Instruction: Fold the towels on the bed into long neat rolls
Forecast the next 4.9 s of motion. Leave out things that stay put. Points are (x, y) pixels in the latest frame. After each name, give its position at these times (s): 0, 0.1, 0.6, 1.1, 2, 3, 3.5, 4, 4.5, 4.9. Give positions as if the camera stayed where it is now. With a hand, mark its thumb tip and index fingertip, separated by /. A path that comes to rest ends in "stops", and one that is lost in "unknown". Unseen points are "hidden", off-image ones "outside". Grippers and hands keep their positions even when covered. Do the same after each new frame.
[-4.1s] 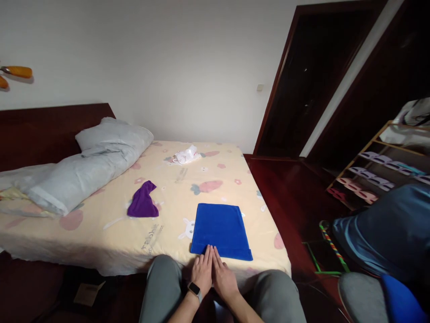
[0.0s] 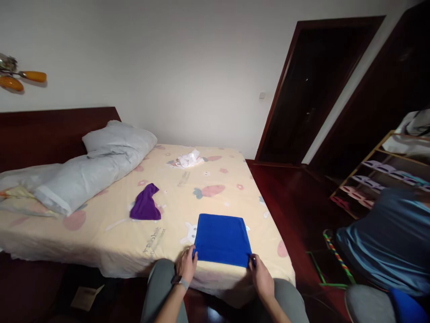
left hand: (194, 252)/(196, 248) (194, 252)/(197, 249) (208, 260)/(214, 250) (214, 267)/(217, 249) (193, 258)/(202, 247) (195, 251)/(195, 247) (193, 250)/(195, 244) (193, 251)/(194, 250) (194, 250)/(195, 251) (197, 250)/(198, 246)
right hand: (251, 258)/(250, 258) (251, 257)/(250, 257) (243, 259)/(239, 249) (235, 269)/(233, 253) (253, 267)/(246, 253) (254, 258)/(251, 255) stops

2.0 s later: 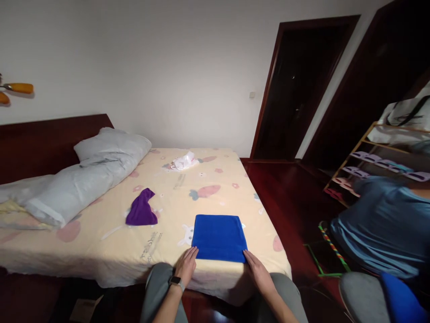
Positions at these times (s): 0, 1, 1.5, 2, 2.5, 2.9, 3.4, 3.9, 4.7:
blue towel: (218, 238) (220, 238) (219, 242) (219, 242) (220, 243) (219, 243) (220, 242) (219, 242) (220, 247)
left hand: (190, 260)/(200, 249) (192, 253)/(192, 249) (190, 253)/(192, 246) (191, 253)/(192, 252) (191, 253)/(192, 253) (194, 251)/(195, 248) (224, 271)/(225, 251) (208, 267)/(211, 249) (191, 264)/(201, 255)
right hand: (250, 265)/(242, 251) (250, 256)/(248, 253) stops

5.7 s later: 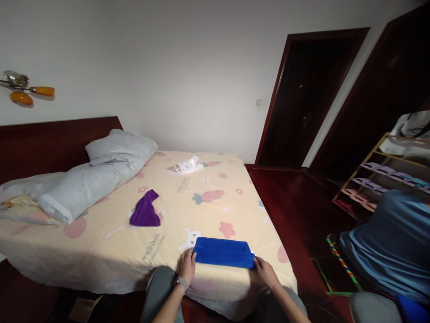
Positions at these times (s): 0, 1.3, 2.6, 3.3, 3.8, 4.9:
left hand: (194, 254)/(194, 248) (197, 257)/(196, 257) unknown
right hand: (253, 258)/(250, 260) (252, 263)/(252, 266) (253, 260)/(260, 270) (249, 258)/(255, 264) (227, 269)/(222, 255) (251, 265)/(247, 258)

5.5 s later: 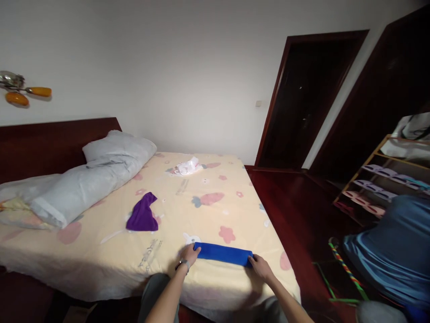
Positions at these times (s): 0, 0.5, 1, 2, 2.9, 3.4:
left hand: (199, 248)/(197, 251) (202, 246)/(197, 247) (201, 240)/(198, 243) (213, 257)/(218, 241) (196, 250)/(201, 247) (201, 252)/(198, 247)
right hand: (249, 255)/(249, 262) (245, 249)/(249, 259) (248, 248)/(247, 256) (228, 259)/(224, 243) (249, 259)/(243, 251) (248, 255)/(250, 257)

